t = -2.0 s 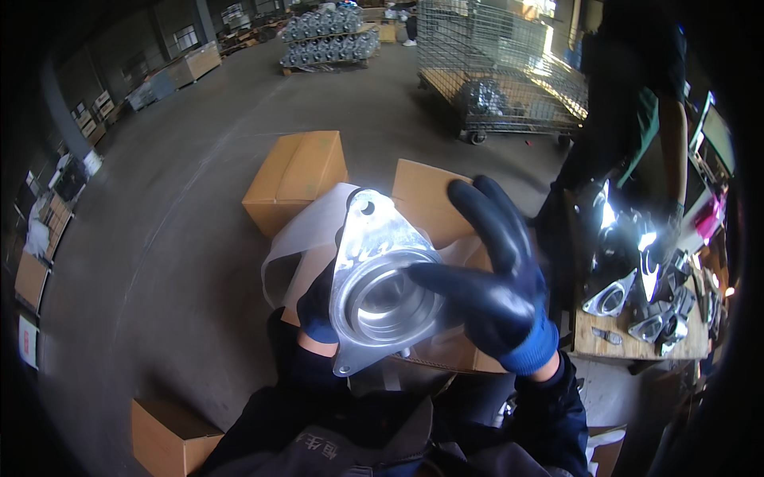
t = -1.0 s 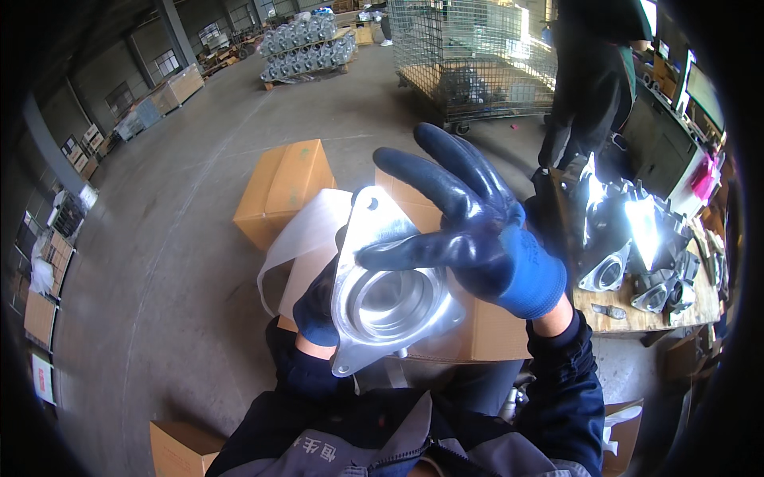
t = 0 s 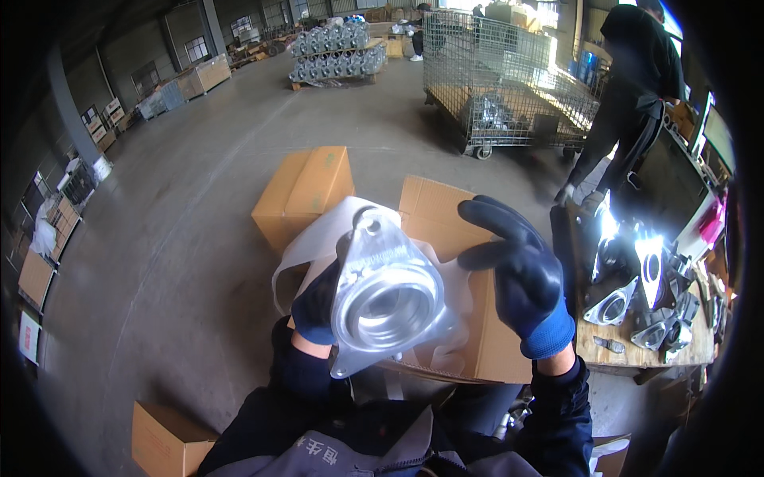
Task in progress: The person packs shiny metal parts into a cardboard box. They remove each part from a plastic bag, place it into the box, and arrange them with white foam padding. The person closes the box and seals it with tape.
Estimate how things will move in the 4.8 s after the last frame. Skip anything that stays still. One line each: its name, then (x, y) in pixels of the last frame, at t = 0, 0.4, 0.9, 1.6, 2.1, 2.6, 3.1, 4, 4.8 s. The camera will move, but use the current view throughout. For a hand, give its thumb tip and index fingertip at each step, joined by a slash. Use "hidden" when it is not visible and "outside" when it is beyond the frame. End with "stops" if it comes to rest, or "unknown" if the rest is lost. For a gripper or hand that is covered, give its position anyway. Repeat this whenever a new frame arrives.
shiny metal flanged housing: (387, 298) (372, 256) (363, 235) (314, 202) (382, 255) (378, 200) (431, 252) (388, 274) (392, 270)
shiny metal flanged housing: (649, 267) (649, 267) (649, 267) (649, 267) (649, 267) (649, 267) (649, 267) (649, 267) (651, 241)
left hand: (362, 271)/(391, 246) (346, 253)/(368, 236) (272, 240)/(318, 214) (264, 188)/(337, 155) (333, 284)/(383, 272) (311, 190)/(367, 184) (423, 240)/(421, 243) (392, 271)/(375, 258) (470, 201)/(473, 162)
right hand: (495, 264)/(467, 253) (495, 285)/(476, 273) (456, 340)/(440, 332) (450, 351)/(435, 341) (452, 371)/(448, 353) (437, 372)/(436, 351) (365, 408)/(358, 362) (420, 352)/(419, 329) (649, 241)/(673, 230)

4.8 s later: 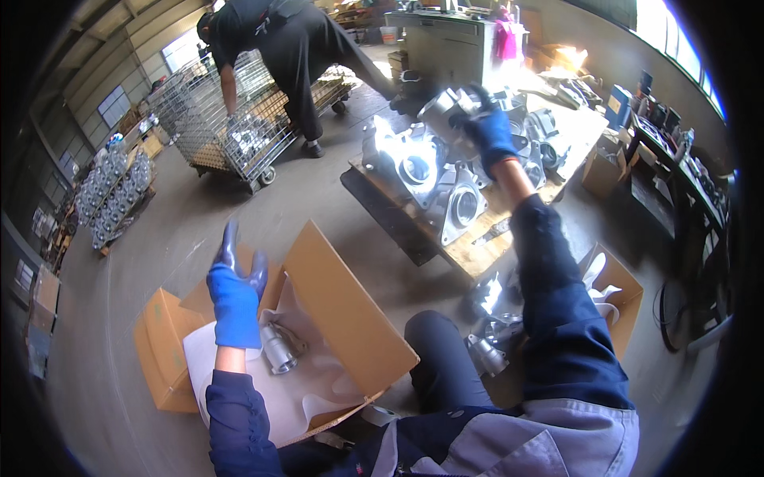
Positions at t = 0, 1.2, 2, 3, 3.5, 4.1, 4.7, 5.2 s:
shiny metal flanged housing: (454, 117) (138, 445) (188, 413) (204, 355) (303, 319) (327, 324) (325, 317) (305, 311)
left hand: (260, 255)/(233, 223) (138, 457)/(122, 391) (250, 440)/(247, 410) (175, 347)/(190, 332) (312, 321)/(304, 325) (321, 304)/(319, 306) (296, 348)/(298, 331) (297, 359)/(291, 340)
right hand: (451, 120)/(469, 87) (337, 408)/(322, 403) (339, 412)/(328, 409) (346, 435)/(325, 424) (357, 439)/(327, 429) (396, 418)/(368, 411) (323, 336)/(313, 317) (312, 340)/(306, 322)

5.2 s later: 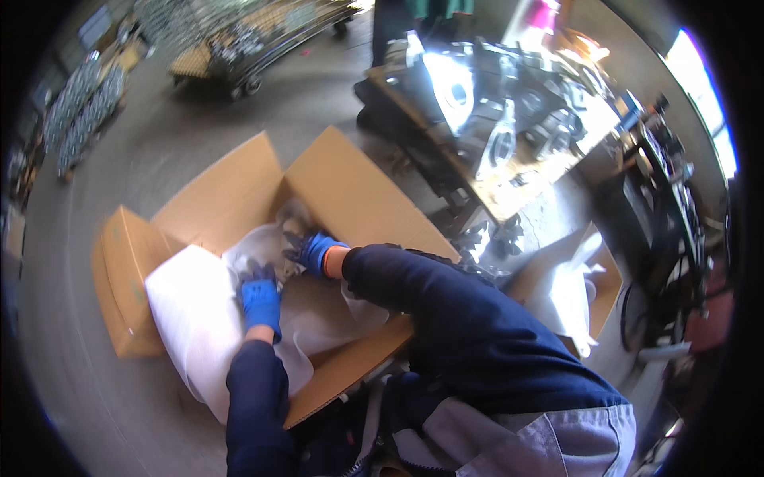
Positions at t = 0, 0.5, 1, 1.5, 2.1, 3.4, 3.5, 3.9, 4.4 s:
shiny metal flanged housing: (269, 274) (267, 267) hidden hidden (245, 327) stops
shiny metal flanged housing: (295, 229) (306, 241) stops
shiny metal flanged housing: (495, 145) (509, 143) (521, 165) (199, 320) (129, 452) (221, 370) (216, 372) (187, 385) (210, 294)
left hand: (276, 284)/(271, 262) (280, 285)/(271, 247) (361, 265)/(339, 187) (237, 346)/(196, 263) (114, 445)/(84, 380) (182, 410)/(181, 361) (196, 405)/(195, 360) (213, 392)/(194, 343) (229, 275)/(180, 241)
right hand: (298, 264)/(292, 242) (473, 146)/(510, 128) (525, 171)/(530, 132) (513, 208)/(420, 174) (373, 354)/(354, 344) (367, 365)/(348, 350) (368, 366)/(349, 351) (380, 365)/(311, 317) (240, 249)/(184, 213)

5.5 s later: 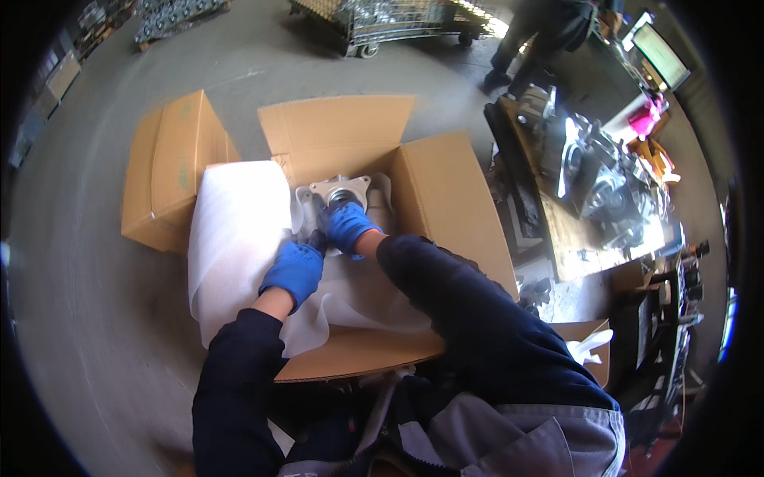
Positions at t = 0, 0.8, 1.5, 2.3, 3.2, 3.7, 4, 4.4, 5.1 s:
shiny metal flanged housing: (310, 217) (317, 241) stops
shiny metal flanged housing: hidden (597, 178) (589, 206) (203, 425) (138, 428) (159, 382) (190, 289) (364, 286) (324, 304)
left hand: (316, 255)/(315, 248) (252, 325)/(242, 277) (496, 283)/(578, 302) (172, 354)/(171, 285) (198, 302)/(152, 273) (151, 316)/(187, 254) (171, 299)/(194, 239) (337, 263)/(333, 263) (335, 292)/(306, 292)
right hand: (322, 225)/(319, 203) (575, 175)/(607, 163) (610, 223)/(607, 186) (458, 312)/(423, 302) (444, 311)/(416, 300) (438, 331)/(407, 319) (411, 375)/(396, 337) (391, 381)/(367, 358) (386, 395)/(363, 362)

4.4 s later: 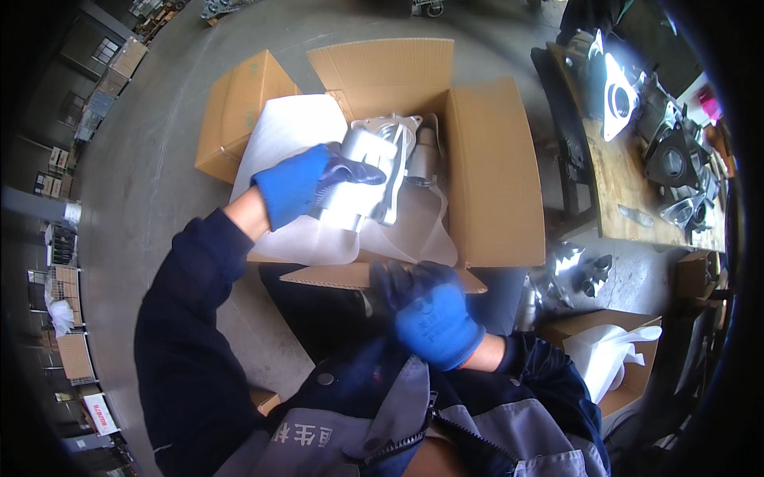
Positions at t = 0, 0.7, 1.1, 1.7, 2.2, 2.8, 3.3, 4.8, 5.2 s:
shiny metal flanged housing: (364, 176) (363, 225) (362, 238) (370, 227) stops
shiny metal flanged housing: (611, 95) (611, 95) (611, 95) (602, 71) (584, 167) (211, 155) (167, 184) (323, 150) (393, 167)
left hand: (360, 169)/(363, 175) (382, 219)/(356, 219) (371, 237)/(352, 235) (406, 139)/(393, 91) (501, 188)/(508, 94) (172, 192)/(233, 118) (161, 211)/(196, 132) (278, 138)/(304, 116) (366, 152)/(383, 162)
right hand: (399, 298)/(377, 265) (387, 308)/(367, 263) (459, 244)/(448, 203) (590, 91)/(609, 77) (546, 194)/(564, 68) (420, 290)/(412, 254) (428, 278)/(415, 263) (445, 283)/(438, 260) (430, 289)/(422, 264)

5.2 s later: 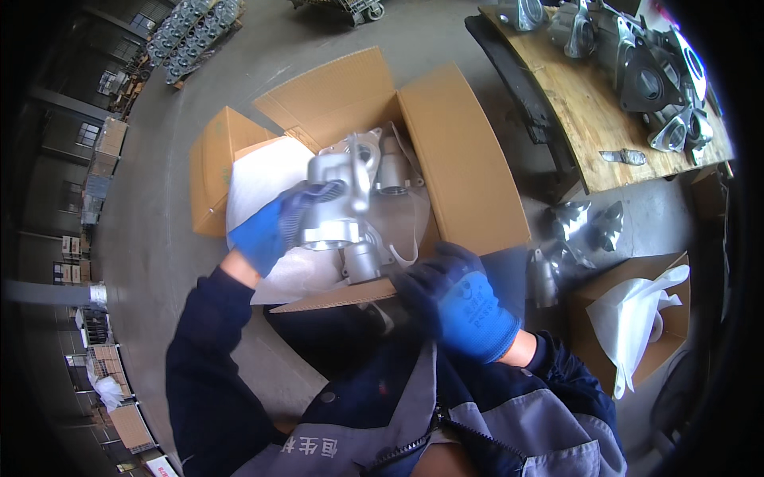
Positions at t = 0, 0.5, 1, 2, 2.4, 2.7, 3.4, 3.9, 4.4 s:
shiny metal flanged housing: (338, 197) (405, 238) (401, 232) (398, 243) (398, 243) (398, 243) (398, 243) hidden hidden
shiny metal flanged housing: (646, 81) (646, 81) (646, 81) (646, 79) (506, 22) (167, 218) (157, 322) (211, 260) (204, 254)
left hand: (319, 186)/(345, 188) (402, 242)/(406, 239) (414, 265)/(411, 258) (413, 143)/(408, 119) (460, 157)/(357, 18) (195, 241)/(206, 166) (149, 321)/(140, 265) (226, 298)/(242, 259) (192, 270)/(206, 220)
right hand: (414, 299)/(399, 278) (405, 313)/(386, 289) (410, 306)/(387, 281) (650, 53)/(652, 55) (546, 31)/(533, 27) (247, 173)/(267, 170) (403, 284)/(402, 265) (404, 283)/(400, 266) (276, 256)/(237, 179)

